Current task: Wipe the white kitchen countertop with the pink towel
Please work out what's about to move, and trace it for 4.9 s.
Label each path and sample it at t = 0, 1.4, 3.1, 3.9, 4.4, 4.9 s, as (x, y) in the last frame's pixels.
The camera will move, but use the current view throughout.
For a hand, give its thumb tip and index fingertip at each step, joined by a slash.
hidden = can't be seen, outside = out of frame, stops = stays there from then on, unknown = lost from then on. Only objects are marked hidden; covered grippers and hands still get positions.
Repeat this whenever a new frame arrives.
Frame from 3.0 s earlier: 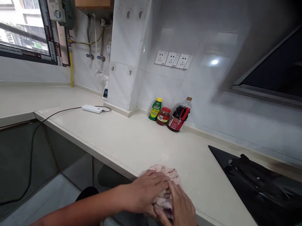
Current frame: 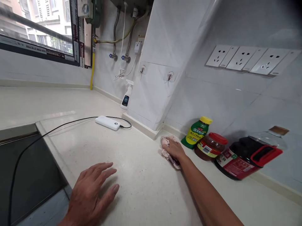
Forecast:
pink towel: (169, 150) (99, 164) (168, 185) hidden hidden outside
left hand: (112, 187)/(116, 173) (106, 188)/(105, 167) (106, 185)/(111, 175) (112, 181)/(113, 179) (114, 183)/(115, 181) outside
right hand: (164, 145)/(166, 139) (79, 180)/(79, 171) (159, 179)/(161, 166) unknown

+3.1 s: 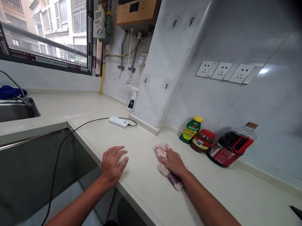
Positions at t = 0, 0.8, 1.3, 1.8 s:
pink towel: (167, 164) hidden hidden (132, 185)
left hand: (125, 157)/(127, 153) (128, 156)/(128, 157) (130, 158)/(129, 158) (119, 186)/(122, 172)

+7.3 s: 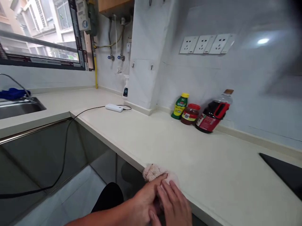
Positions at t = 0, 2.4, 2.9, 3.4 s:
pink towel: (159, 178) outside outside (189, 221)
left hand: (164, 174)/(167, 184) (161, 151)/(159, 148) (161, 151)/(159, 149) (161, 154)/(159, 151)

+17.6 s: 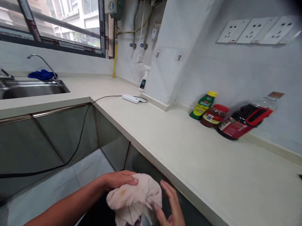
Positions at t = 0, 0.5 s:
pink towel: (136, 198) (177, 220)
left hand: (137, 185)/(141, 186) outside/(169, 208)
right hand: (158, 202)/(159, 184) (192, 212)/(184, 211)

